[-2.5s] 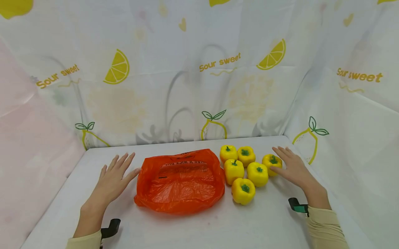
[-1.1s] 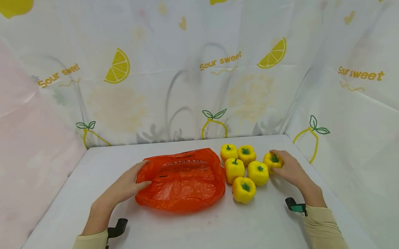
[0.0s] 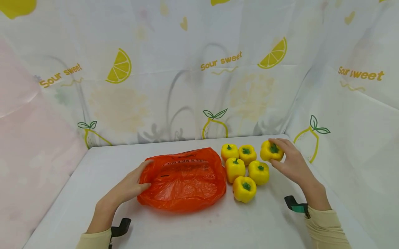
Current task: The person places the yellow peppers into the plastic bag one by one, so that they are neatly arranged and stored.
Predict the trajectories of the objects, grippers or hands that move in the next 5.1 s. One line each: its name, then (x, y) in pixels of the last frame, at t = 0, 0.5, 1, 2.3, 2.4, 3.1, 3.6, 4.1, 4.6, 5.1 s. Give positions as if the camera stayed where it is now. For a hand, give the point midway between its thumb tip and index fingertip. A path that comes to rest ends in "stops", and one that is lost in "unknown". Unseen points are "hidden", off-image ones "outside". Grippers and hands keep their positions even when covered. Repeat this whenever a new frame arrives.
yellow bell pepper: (272, 151) (257, 152) (236, 154) (185, 165) (182, 167) (167, 171) stops
right hand: (267, 151) (253, 152) (232, 155) (179, 165) (176, 166) (169, 171) (165, 172) (170, 169) (186, 156) (208, 149)

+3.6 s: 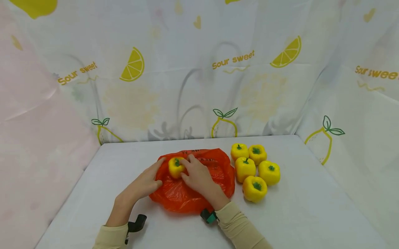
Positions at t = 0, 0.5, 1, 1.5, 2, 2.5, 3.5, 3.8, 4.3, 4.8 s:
yellow bell pepper: (245, 169) (245, 169) (245, 169) (245, 169) (245, 169) (245, 169) (241, 169) (241, 167) (241, 160) (238, 150)
right hand: (176, 169) (180, 167) (197, 154) (219, 148) (236, 153) (239, 163) (238, 168) (237, 168) (237, 160) (234, 153)

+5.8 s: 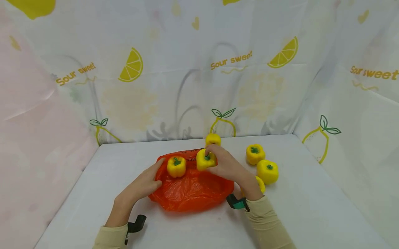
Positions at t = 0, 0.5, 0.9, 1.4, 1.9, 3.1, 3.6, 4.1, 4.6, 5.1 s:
yellow bell pepper: (206, 160) (199, 167) (196, 165) stops
yellow bell pepper: (259, 185) (259, 185) (259, 185) (259, 185) (259, 185) (259, 185) (259, 185) (259, 185) (247, 186) (242, 183)
right hand: (203, 163) (195, 170) (192, 167) (191, 164) (191, 162) (221, 158) (235, 168) (240, 184) (243, 187) (238, 181)

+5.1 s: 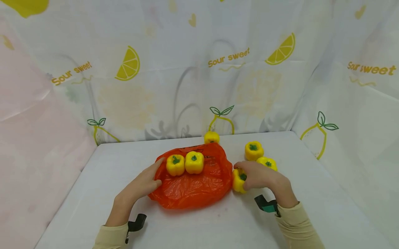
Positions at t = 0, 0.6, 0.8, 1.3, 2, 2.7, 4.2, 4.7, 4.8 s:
yellow bell pepper: (241, 180) (241, 165) (238, 160) (225, 154) (212, 157) stops
right hand: (236, 178) (238, 162) (235, 158) (222, 152) (208, 156) (207, 160) (210, 138) stops

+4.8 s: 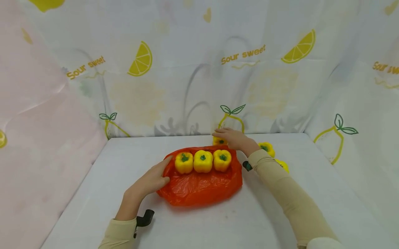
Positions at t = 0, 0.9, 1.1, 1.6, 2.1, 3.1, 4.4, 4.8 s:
yellow bell pepper: (220, 140) (226, 138) (228, 135) (230, 130) (225, 133) (194, 165) (184, 178) (185, 179)
right hand: (218, 138) (222, 137) (225, 134) (226, 129) (219, 131) (189, 165) (180, 179) (184, 178)

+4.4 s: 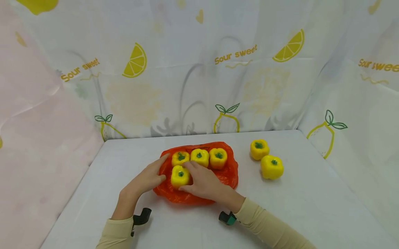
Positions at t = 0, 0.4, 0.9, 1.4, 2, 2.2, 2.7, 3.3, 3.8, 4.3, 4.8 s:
yellow bell pepper: (272, 167) (272, 167) (272, 167) (272, 167) (272, 167) (272, 167) (273, 167) (272, 167) (266, 165) (254, 162) (232, 165)
right hand: (177, 178) (181, 177) (193, 172) (212, 164) (243, 154) (251, 155) (265, 164) (269, 167) (263, 166) (253, 162) (233, 165)

